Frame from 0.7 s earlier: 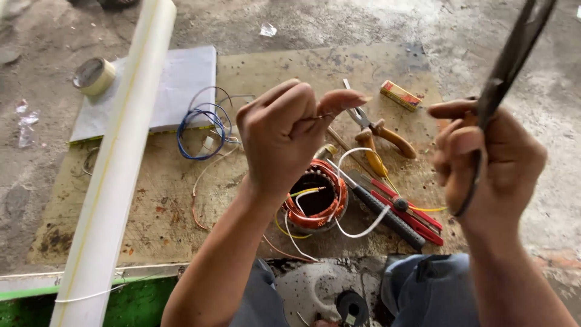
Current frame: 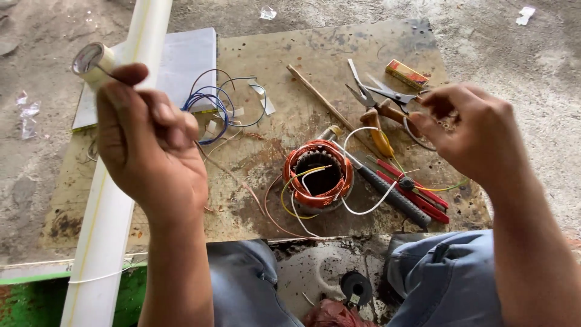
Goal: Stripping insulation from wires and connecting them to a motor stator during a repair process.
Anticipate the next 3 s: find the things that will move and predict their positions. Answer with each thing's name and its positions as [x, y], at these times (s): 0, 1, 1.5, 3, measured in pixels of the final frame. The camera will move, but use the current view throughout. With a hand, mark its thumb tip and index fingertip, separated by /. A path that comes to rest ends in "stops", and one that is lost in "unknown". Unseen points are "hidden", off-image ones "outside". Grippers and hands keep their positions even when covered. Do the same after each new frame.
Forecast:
red utility knife: [411, 188] [435, 185] [521, 107] [401, 185]
short thin brown wire: [107, 74] [268, 116] [296, 128] [374, 166]
left hand: [116, 92]/[145, 76] [262, 133]/[280, 124] [290, 150]/[304, 134] [369, 173]/[369, 160]
right hand: [418, 120]/[426, 106] [444, 178]/[419, 169] [542, 103]/[558, 47] [388, 189]/[383, 161]

